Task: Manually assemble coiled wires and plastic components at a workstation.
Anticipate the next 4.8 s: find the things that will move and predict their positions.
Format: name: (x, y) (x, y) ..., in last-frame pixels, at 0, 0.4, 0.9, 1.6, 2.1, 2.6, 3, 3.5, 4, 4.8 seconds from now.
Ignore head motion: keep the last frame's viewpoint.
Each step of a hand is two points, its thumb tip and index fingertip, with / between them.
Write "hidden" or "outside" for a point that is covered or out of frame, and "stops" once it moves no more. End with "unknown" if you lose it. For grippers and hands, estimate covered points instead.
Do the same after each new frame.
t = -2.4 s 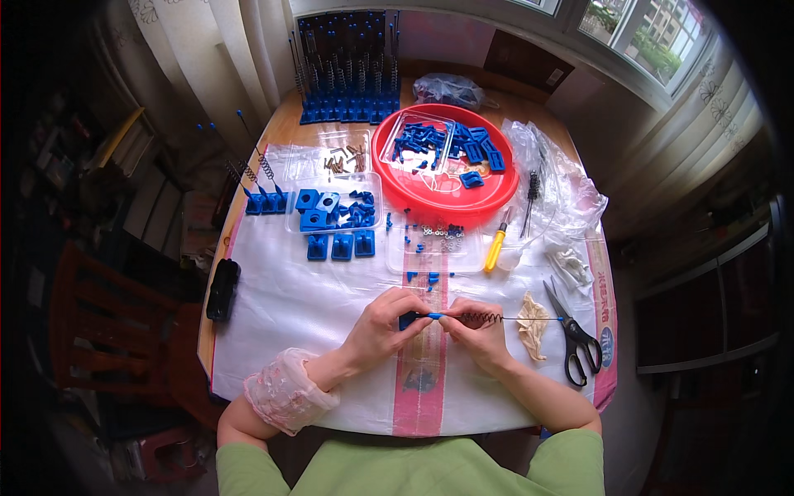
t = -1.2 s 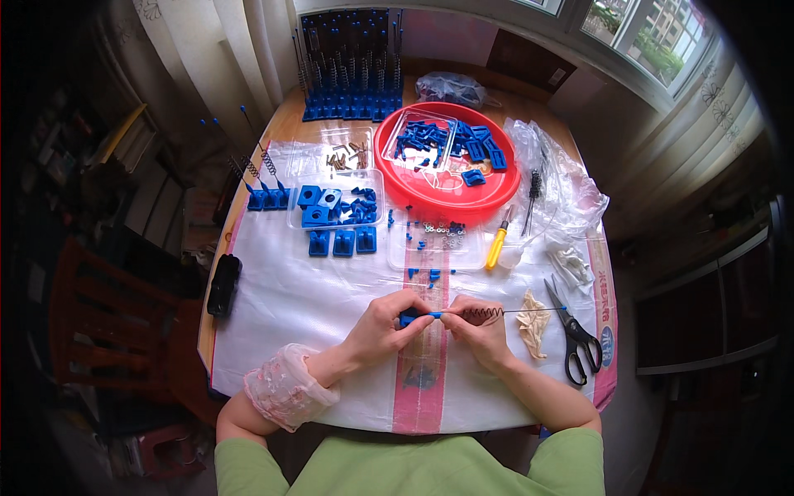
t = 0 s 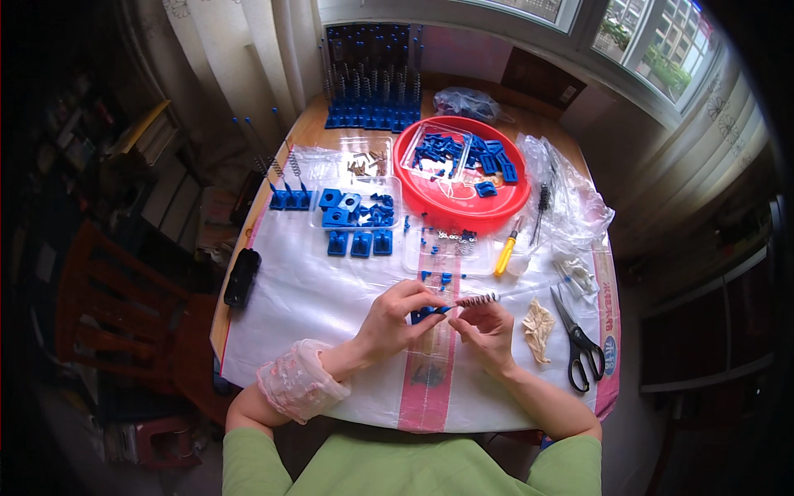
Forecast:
coiled wire antenna with blue base and tip: (466, 303) (365, 217) (273, 183) (273, 182) (478, 314) (481, 312) (486, 304) (464, 275) (462, 272) (489, 309)
left hand: (439, 317)/(444, 305) (367, 235)/(362, 225) (280, 201)/(279, 201) (284, 205)/(283, 207) (450, 332)/(449, 335) (435, 333)/(446, 317) (422, 305)/(431, 294) (396, 273)/(403, 273) (389, 266)/(397, 269) (429, 311)/(430, 310)
right hand: (452, 322)/(456, 303) (450, 318)/(451, 301) (449, 320)/(446, 311) (448, 321)/(444, 314) (451, 334)/(453, 310) (464, 319)/(467, 309) (500, 303)/(503, 283) (559, 269)/(553, 267) (562, 269)/(555, 273) (468, 315)/(467, 310)

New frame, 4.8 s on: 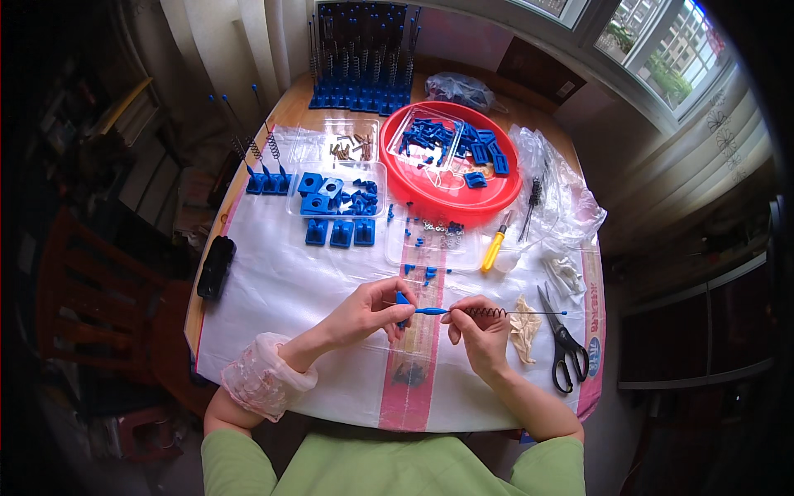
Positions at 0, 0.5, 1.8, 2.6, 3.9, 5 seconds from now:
coiled wire antenna with blue base and tip: (478, 311) (483, 310) (418, 294) (270, 163) stops
blue square plastic base: (365, 233) (365, 233) (365, 233) (365, 233) (364, 233) (385, 277)
left hand: (413, 308)/(413, 307) (418, 315)/(421, 314) (397, 309)/(401, 300) (276, 196)/(271, 197) (356, 232)/(348, 223) (387, 273)/(387, 265)
right hand: (453, 312)/(452, 307) (442, 318)/(440, 308) (438, 326)/(439, 307) (423, 339)/(413, 326) stops

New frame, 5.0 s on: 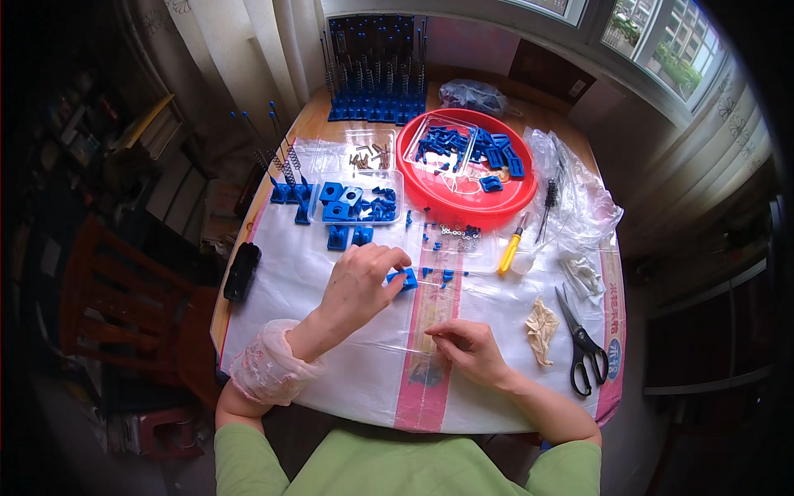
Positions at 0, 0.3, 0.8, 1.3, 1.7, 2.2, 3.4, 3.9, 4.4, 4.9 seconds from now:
blue square plastic base: (402, 280) (418, 299) (419, 301) stops
bare black coiled wire: hidden hidden hidden hidden hidden hidden hidden (415, 301) (412, 296) (395, 268)
left hand: (404, 276)/(404, 268) (420, 297)/(422, 285) (418, 316)/(420, 291) (418, 320)/(419, 297) (416, 321)/(421, 298) (423, 326)/(421, 284) (401, 268)/(412, 274) (420, 309)/(427, 285) (419, 309)/(423, 290) (398, 272)/(399, 261)
right hand: (438, 340)/(429, 331) (437, 340)/(428, 332) (438, 340)/(429, 330) (439, 340)/(430, 329) (442, 337)/(433, 325) (588, 285)/(590, 279) (608, 202)/(604, 205) (457, 331)/(458, 325) (457, 325)/(460, 319) (523, 277)/(540, 251)

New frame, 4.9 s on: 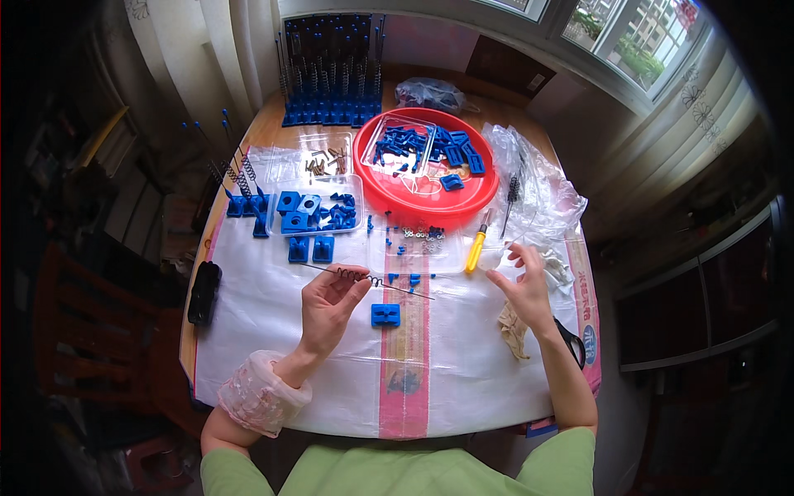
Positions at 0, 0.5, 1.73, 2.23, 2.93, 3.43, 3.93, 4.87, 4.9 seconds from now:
small white glue bottle: (490, 258) (516, 271) (535, 271) (526, 281) (520, 283) stops
right hand: (491, 274)/(506, 247) (505, 272)/(508, 262) (545, 261)/(537, 266) (530, 272)/(528, 279) (525, 273)/(523, 282) stops

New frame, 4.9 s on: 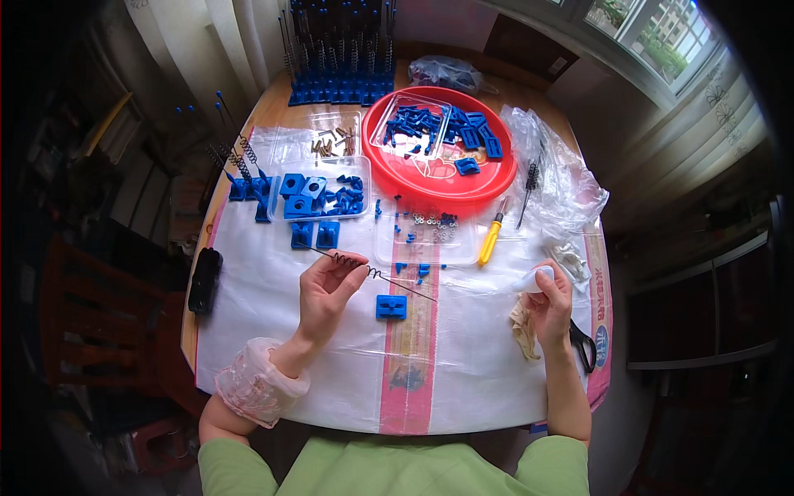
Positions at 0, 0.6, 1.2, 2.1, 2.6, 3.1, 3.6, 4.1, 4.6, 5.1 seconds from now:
bare black coiled wire: (359, 265) (359, 266) (360, 266) (427, 271) (454, 254) (448, 253) (449, 250) (461, 262) (471, 273) (493, 274)
small white glue bottle: (535, 279) (534, 279) (543, 273) (542, 267) (526, 258) (512, 249) (510, 246) (519, 254) stops
left hand: (362, 271)/(363, 262) (363, 271)/(363, 262) (364, 271)/(363, 262) (433, 289)/(432, 274) (459, 274)/(445, 260) (455, 273)/(440, 259) (455, 270)/(439, 257) (463, 280)/(451, 265) (453, 298)/(455, 267) (382, 316)/(382, 291)
right hand: (539, 271)/(539, 276) (539, 271)/(538, 275) (556, 263)/(551, 269) (531, 268)/(536, 261) (515, 261)/(524, 260) (507, 250)/(519, 244) (514, 251)/(525, 246) (453, 296)/(453, 279) (460, 296)/(459, 287) (473, 292)/(469, 288)

